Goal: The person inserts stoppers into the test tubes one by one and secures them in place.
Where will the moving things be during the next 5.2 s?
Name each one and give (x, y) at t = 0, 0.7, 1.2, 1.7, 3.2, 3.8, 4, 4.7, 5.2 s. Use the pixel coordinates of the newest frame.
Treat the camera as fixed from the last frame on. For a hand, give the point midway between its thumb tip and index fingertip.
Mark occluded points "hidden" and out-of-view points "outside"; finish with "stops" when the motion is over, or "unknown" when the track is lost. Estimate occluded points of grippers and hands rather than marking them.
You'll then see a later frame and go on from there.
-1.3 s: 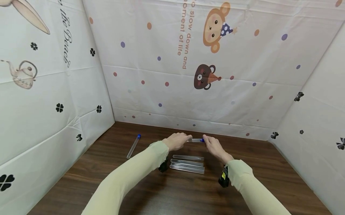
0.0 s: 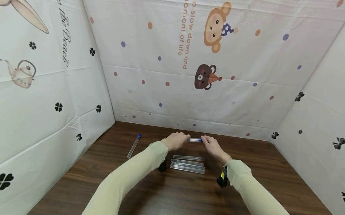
left hand: (187, 143) (188, 141) (189, 142) (190, 140) (191, 142) (191, 142) (192, 143) (194, 144) (195, 145)

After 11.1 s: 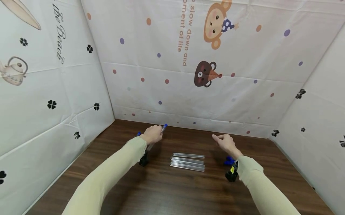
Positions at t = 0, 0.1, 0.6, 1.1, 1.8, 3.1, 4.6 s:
clear test tube: (161, 131) (157, 134) (143, 144) hidden hidden hidden (139, 147)
blue stopper: (165, 126) (162, 126) (153, 126) hidden hidden hidden (146, 135)
left hand: (161, 135) (158, 136) (151, 131) (148, 133) (146, 137) (144, 140) (192, 157)
right hand: (218, 141) (219, 141) (220, 142) (222, 144) (226, 146) (232, 155) (233, 160)

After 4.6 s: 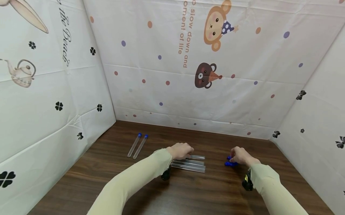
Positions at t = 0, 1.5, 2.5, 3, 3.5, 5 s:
clear test tube: (191, 156) (186, 152) (190, 147) (191, 146) (191, 147) (190, 144)
blue stopper: (229, 158) (221, 146) (213, 147) (208, 147) (207, 148) (202, 145)
left hand: (192, 159) (185, 155) (188, 149) (190, 148) (190, 149) (186, 147)
right hand: (234, 161) (224, 149) (216, 150) (210, 151) (208, 151) (205, 146)

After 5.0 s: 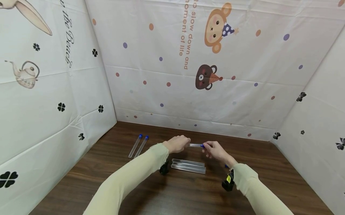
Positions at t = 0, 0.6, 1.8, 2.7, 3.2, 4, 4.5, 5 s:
left hand: (187, 148) (186, 148) (191, 146) (190, 146) (192, 147) (191, 148) (193, 147) (194, 147)

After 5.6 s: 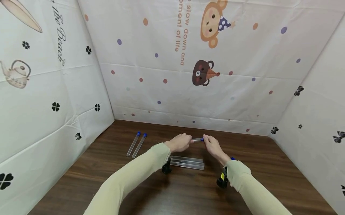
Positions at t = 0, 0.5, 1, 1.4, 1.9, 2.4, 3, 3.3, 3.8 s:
clear test tube: (192, 140) (191, 141) (188, 140) (173, 136) (150, 145) (144, 147) (141, 149) hidden hidden
blue stopper: (202, 139) (201, 140) (196, 136) (179, 132) (160, 129) (154, 130) (149, 134) stops
left hand: (193, 144) (192, 145) (188, 143) (173, 139) (157, 139) (150, 141) (146, 143) stops
right hand: (207, 141) (205, 142) (207, 139) (216, 141) (221, 142) (224, 145) (229, 151) (232, 153) (229, 160)

